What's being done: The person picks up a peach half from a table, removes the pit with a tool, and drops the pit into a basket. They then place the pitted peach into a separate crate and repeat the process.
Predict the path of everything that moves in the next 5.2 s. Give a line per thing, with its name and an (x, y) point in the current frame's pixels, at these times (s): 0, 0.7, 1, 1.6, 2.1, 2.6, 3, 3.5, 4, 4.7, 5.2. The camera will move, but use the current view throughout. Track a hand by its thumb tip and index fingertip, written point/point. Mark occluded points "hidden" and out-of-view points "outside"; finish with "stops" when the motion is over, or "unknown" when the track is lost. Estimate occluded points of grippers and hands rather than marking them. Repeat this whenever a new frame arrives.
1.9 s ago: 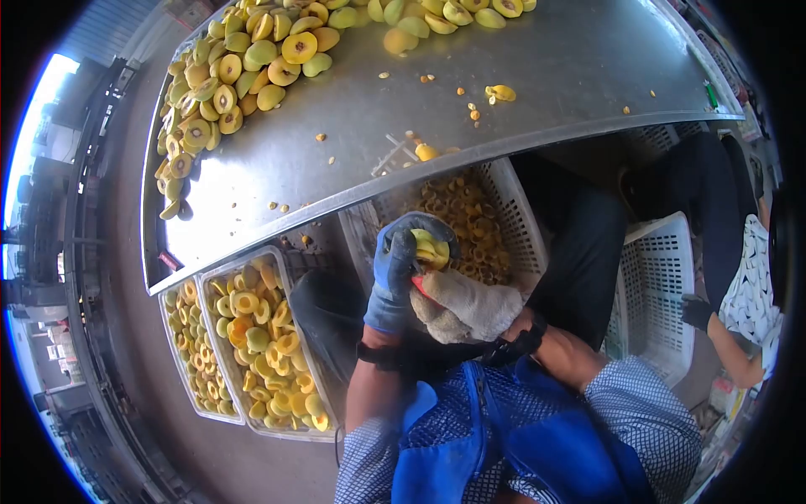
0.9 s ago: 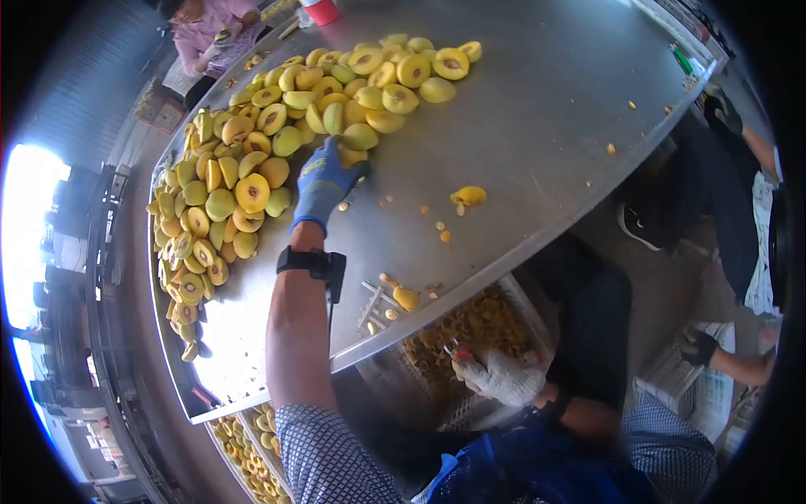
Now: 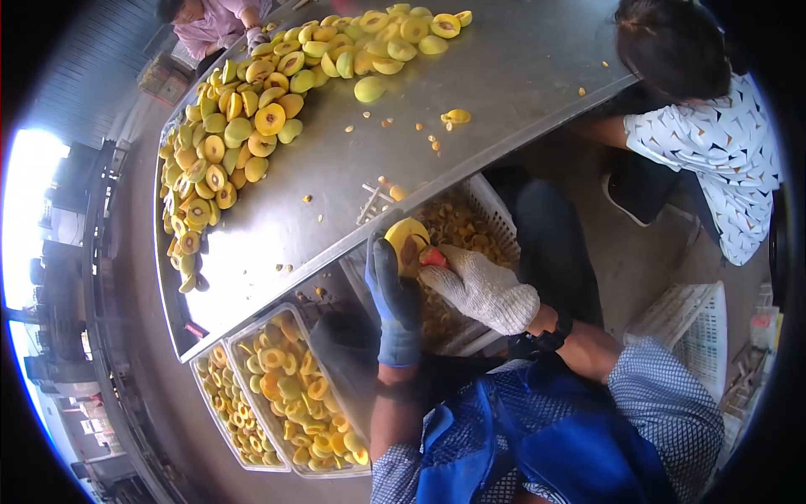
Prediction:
red-handled pitting tool: (431, 257) (431, 273) (435, 292) (444, 295) (442, 291) (460, 272) (448, 273) (456, 255) (469, 258) (429, 263) (438, 270)
yellow-orange peach half: (407, 243) (419, 255) (434, 260) (439, 263) (427, 256) hidden hidden hidden hidden hidden hidden
green peach half: (370, 89) (370, 89) (370, 89) (370, 89) (370, 89) (370, 89) (370, 89) (354, 138) (356, 150) (409, 255) (427, 256)
left hand: (407, 240)/(397, 221) (418, 239)/(426, 234) (407, 248)/(440, 245) (393, 244)/(446, 243) (376, 248)/(421, 234) (272, 337)/(260, 337) (347, 111)/(331, 92) (354, 146)/(340, 131) (370, 160)/(350, 133) (383, 250)/(398, 237) (403, 237)/(428, 242)
right hand: (426, 274)/(435, 269) (431, 283)/(436, 309) (444, 288)/(440, 308) (455, 309)/(448, 304) (438, 306)/(447, 313) (458, 280)/(474, 302) (448, 278)/(453, 281) (455, 263)/(457, 272) (470, 265)/(471, 293) (430, 283)/(429, 272) (439, 294)/(440, 295)

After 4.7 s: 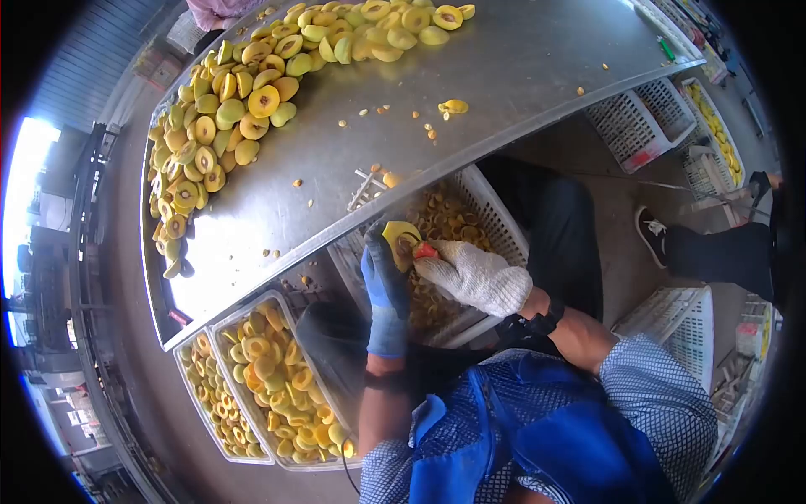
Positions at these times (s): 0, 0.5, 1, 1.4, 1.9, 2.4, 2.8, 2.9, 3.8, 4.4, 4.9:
red-handled pitting tool: (423, 251) (431, 259) (430, 273) (435, 285) (428, 269) (406, 286) (412, 286) (411, 288) (420, 293) (425, 288) (428, 288)
green peach half: (402, 242) (420, 244) (426, 259) (431, 254) hidden hidden hidden hidden hidden hidden hidden
left hand: (376, 236)/(391, 224) (397, 224)/(421, 230) (423, 243)/(435, 251) (404, 233)/(434, 237) (260, 341)/(259, 344) (265, 347)/(243, 346) (220, 338)/(214, 343) (211, 337)/(204, 343) (245, 406)/(241, 403) (252, 366)/(242, 361) (262, 434)/(254, 431)
right hand: (424, 271)/(423, 261) (432, 283)/(432, 285) (432, 287)/(435, 307) (447, 280)/(434, 303) (432, 266)/(442, 294) (406, 289)/(422, 306) (411, 289)/(427, 303) (409, 290)/(425, 301) (418, 301)/(430, 293) (422, 298)/(439, 289) (423, 294)/(440, 297)

